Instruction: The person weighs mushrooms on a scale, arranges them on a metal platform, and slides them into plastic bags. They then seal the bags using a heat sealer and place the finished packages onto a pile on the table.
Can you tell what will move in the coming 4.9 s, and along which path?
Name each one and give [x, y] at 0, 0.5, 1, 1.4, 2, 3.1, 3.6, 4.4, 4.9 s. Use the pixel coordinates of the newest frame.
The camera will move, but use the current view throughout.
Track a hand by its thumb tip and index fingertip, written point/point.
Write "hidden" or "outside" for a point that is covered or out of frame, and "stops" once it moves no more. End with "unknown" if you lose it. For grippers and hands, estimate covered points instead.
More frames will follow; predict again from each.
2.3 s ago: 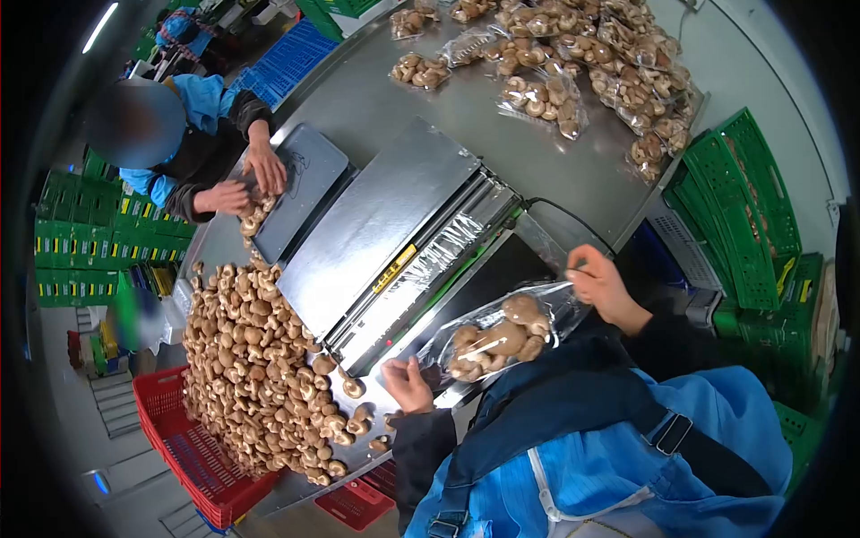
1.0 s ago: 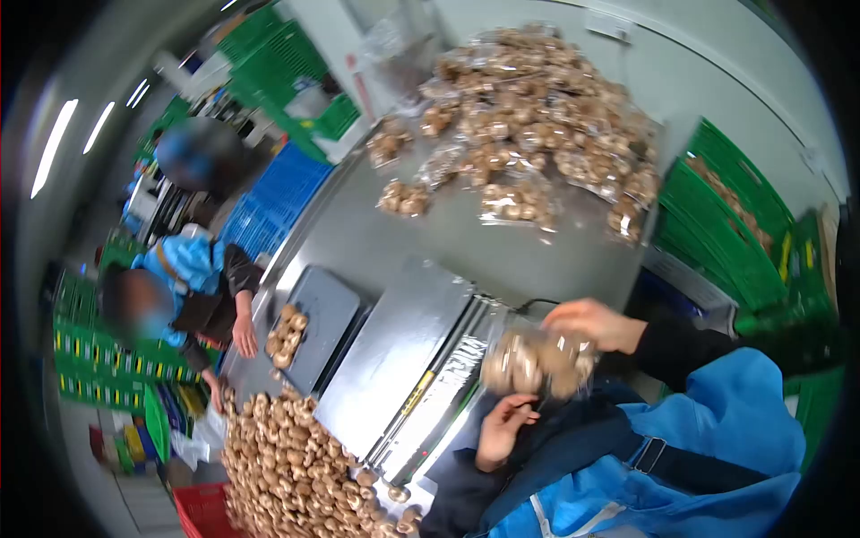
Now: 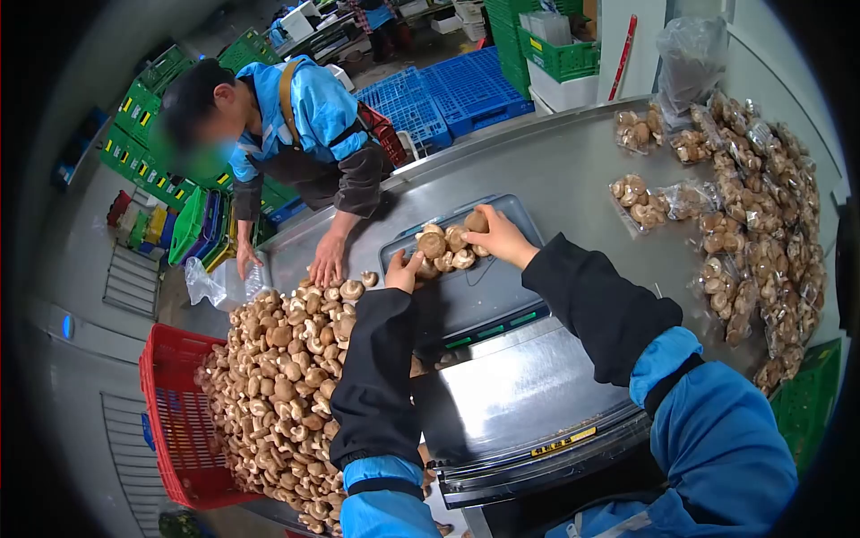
clear tray of mushrooms: [447, 246] [545, 381] [568, 411] [568, 411] [552, 403] [586, 506] [604, 528] outside [692, 480]
clear plastic wrapping film: [614, 455] [614, 455] [580, 466] [582, 470] [552, 391] [578, 471] [579, 460] stops
left hand: [419, 251]/[403, 250] [511, 400]/[482, 376] [466, 480]/[457, 480] [487, 491]/[489, 491] [508, 387]/[503, 385] [545, 500]/[532, 501] [519, 516]/[510, 519] outside [645, 524]/[652, 508]
right hand: [464, 239]/[477, 209] [574, 380]/[582, 333] [662, 413]/[670, 393] [666, 423]/[665, 430] [586, 357]/[587, 351] [624, 478]/[627, 479] [690, 498]/[694, 494] outside [715, 482]/[714, 457]

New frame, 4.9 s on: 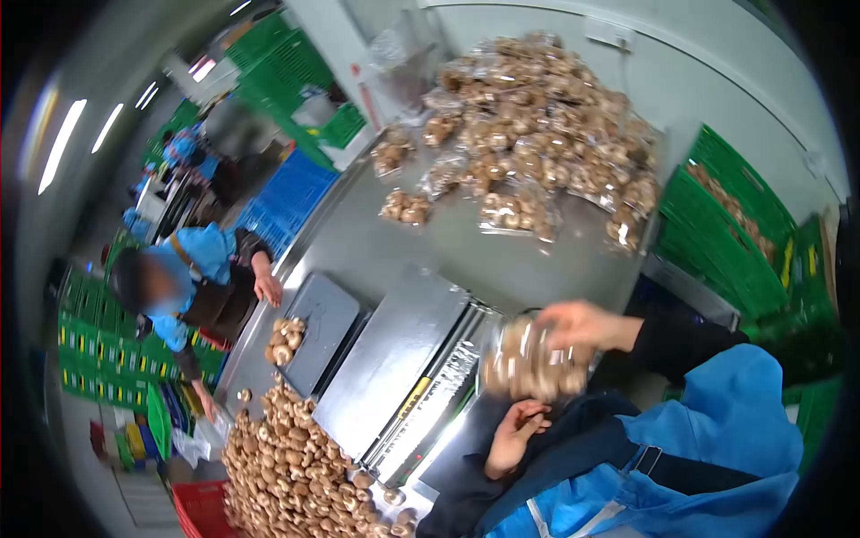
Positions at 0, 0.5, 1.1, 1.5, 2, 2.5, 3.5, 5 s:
clear tray of mushrooms: [284, 340] [284, 340] [288, 336] [305, 336] [381, 375] [375, 376] [370, 376] [379, 374]
single brown mushroom: hidden hidden hidden hidden [340, 346] hidden hidden [374, 359]
left hand: [536, 418]/[535, 402] [294, 395]/[292, 390] [284, 354]/[273, 353] [303, 357]/[291, 355] [373, 403]/[362, 399] [356, 406]/[343, 398] [336, 415]/[333, 408] [377, 387]/[352, 379]
right hand: [552, 346]/[537, 329] [426, 239]/[424, 244] [291, 319]/[291, 301] [312, 327]/[309, 304] [403, 363]/[389, 334] [349, 337]/[350, 330] [361, 355]/[363, 357] [384, 358]/[371, 346]

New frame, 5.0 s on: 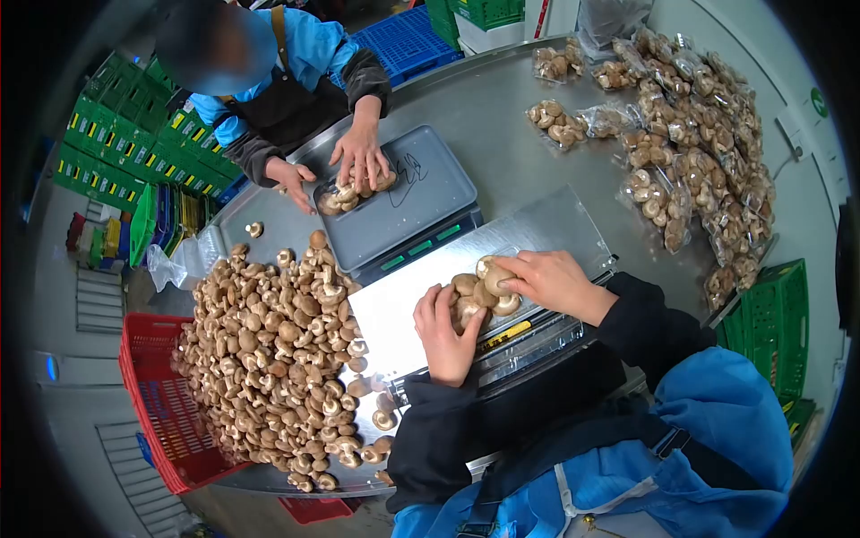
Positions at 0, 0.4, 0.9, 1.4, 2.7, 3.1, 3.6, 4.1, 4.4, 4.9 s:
clear tray of mushrooms: [481, 295] [484, 294] [484, 294] [484, 294] [547, 406] [547, 409] [583, 404] [650, 495] [638, 482] [683, 106]
clear plastic wrapping film: [521, 354] [521, 354] [516, 357] [467, 259] [524, 350] stops
left hand: [478, 313]/[453, 288] [439, 329]/[418, 311] [447, 379]/[442, 385] [385, 271]/[392, 275] [489, 411]/[486, 412] [484, 420]/[479, 422] [524, 395]/[528, 382] [632, 479]/[636, 453] [641, 477]/[647, 465] [570, 371]/[574, 367]
right hand: [512, 284]/[500, 261] [544, 273]/[540, 260] [570, 320]/[579, 319] [536, 204]/[528, 208] [580, 373]/[583, 373] [600, 368]/[602, 364] [647, 371]/[649, 371] [629, 517]/[616, 509] [671, 476]/[659, 452] [694, 142]/[686, 137]

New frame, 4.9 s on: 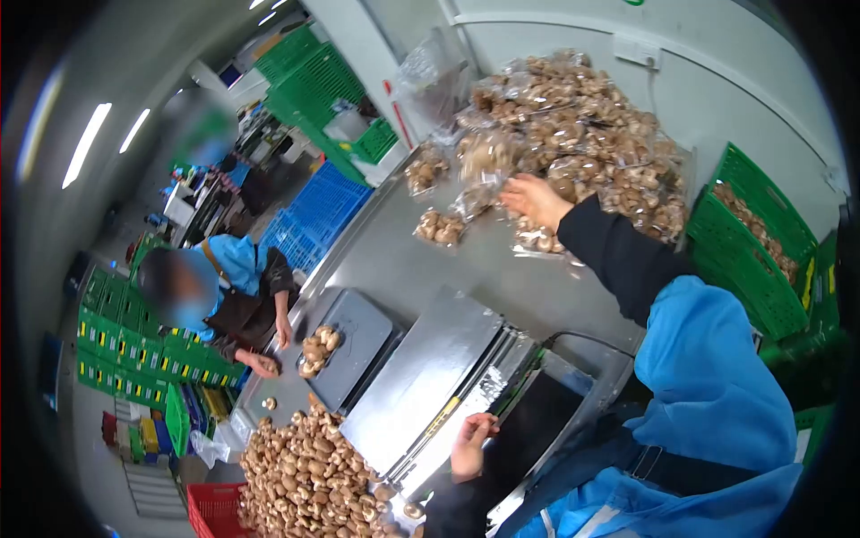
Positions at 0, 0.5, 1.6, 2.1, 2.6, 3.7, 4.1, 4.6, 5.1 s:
clear tray of mushrooms: [318, 351] [318, 351] [415, 392] [419, 390] [423, 389] [445, 415] [481, 456] [510, 454] [550, 444]
clear plastic wrapping film: [470, 403] [470, 403] [470, 403] [470, 403] [462, 423] [445, 412] [460, 433] [467, 418] [467, 418]
left hand: [485, 421]/[490, 417] [302, 389]/[304, 386] [390, 418]/[382, 411] [414, 414]/[390, 405] [417, 466]/[415, 476] [407, 420]/[413, 424] [429, 458]/[443, 467] [470, 476]/[464, 480] [485, 461]/[480, 461]
right hand: [512, 178]/[510, 177] [378, 312]/[378, 312] [436, 384]/[422, 356] [435, 386]/[424, 354] [497, 372]/[507, 364] [439, 382]/[442, 375] [470, 411]/[488, 412] [525, 414]/[528, 404] [607, 383]/[610, 379]

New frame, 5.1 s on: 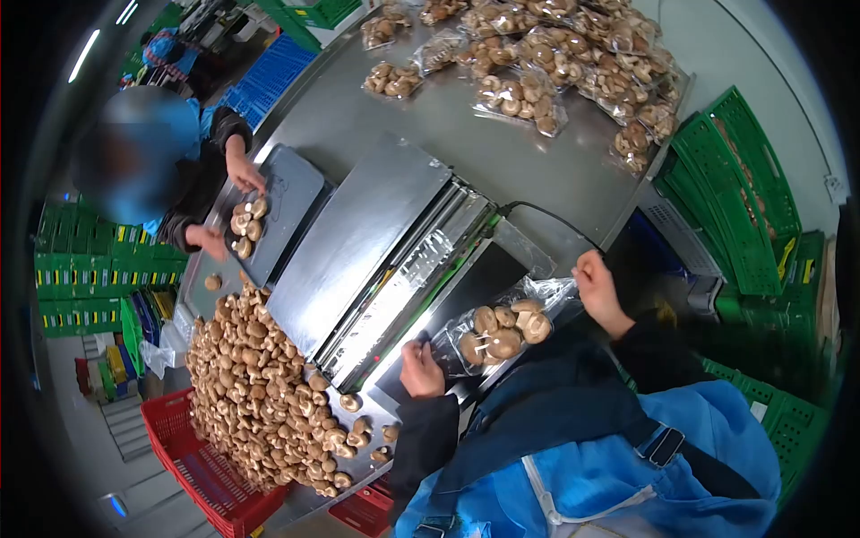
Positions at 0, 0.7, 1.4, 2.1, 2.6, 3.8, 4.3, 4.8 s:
clear tray of mushrooms: [501, 332] [561, 416] [451, 18] hidden hidden hidden hidden hidden
clear tray of mushrooms: [247, 225] [247, 225] [247, 225] [247, 225] [245, 223] [332, 254] [332, 254] [351, 257]
clear plastic wrapping film: [410, 282] [410, 282] [410, 282] [410, 282] [410, 282] [410, 282] [381, 297] [350, 249]
left hand: [425, 346]/[420, 346] [553, 403]/[556, 374] [403, 305]/[410, 298] [248, 272]/[243, 272] [246, 255]/[237, 261] [328, 315]/[291, 297] [302, 360]/[316, 363] [312, 268]/[309, 268]
right hand: [573, 269]/[576, 266] [535, 410]/[518, 410] [481, 34]/[472, 40] [287, 168]/[293, 172] [246, 192]/[258, 185] [389, 239]/[373, 208] [421, 212]/[432, 221] [345, 208]/[351, 202]

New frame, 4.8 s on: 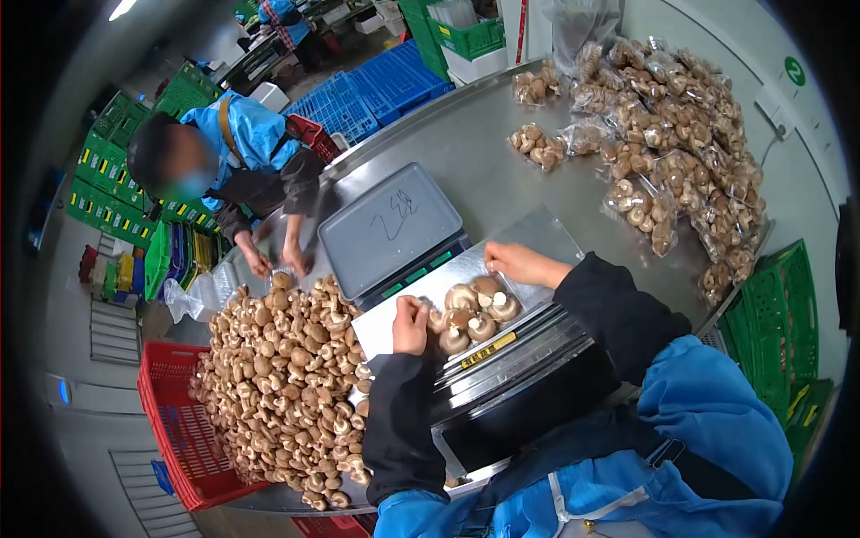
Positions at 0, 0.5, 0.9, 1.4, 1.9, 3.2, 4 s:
clear tray of mushrooms: [472, 313] [499, 363] [532, 413] [529, 415] [580, 411] [654, 128] hidden
clear plastic wrapping film: [465, 301] [491, 356] [512, 366] stops
left hand: [423, 306]/[419, 305] [440, 363]/[445, 373] [486, 412]/[481, 422] [467, 430]/[459, 430] [534, 400]/[537, 386] [520, 394]/[521, 389] [339, 227]/[328, 231]
right hand: [486, 266]/[490, 261] [518, 318]/[527, 322] [559, 384]/[570, 382] [577, 381]/[577, 375] [637, 381]/[639, 380] [680, 158]/[660, 155] [373, 218]/[381, 186]

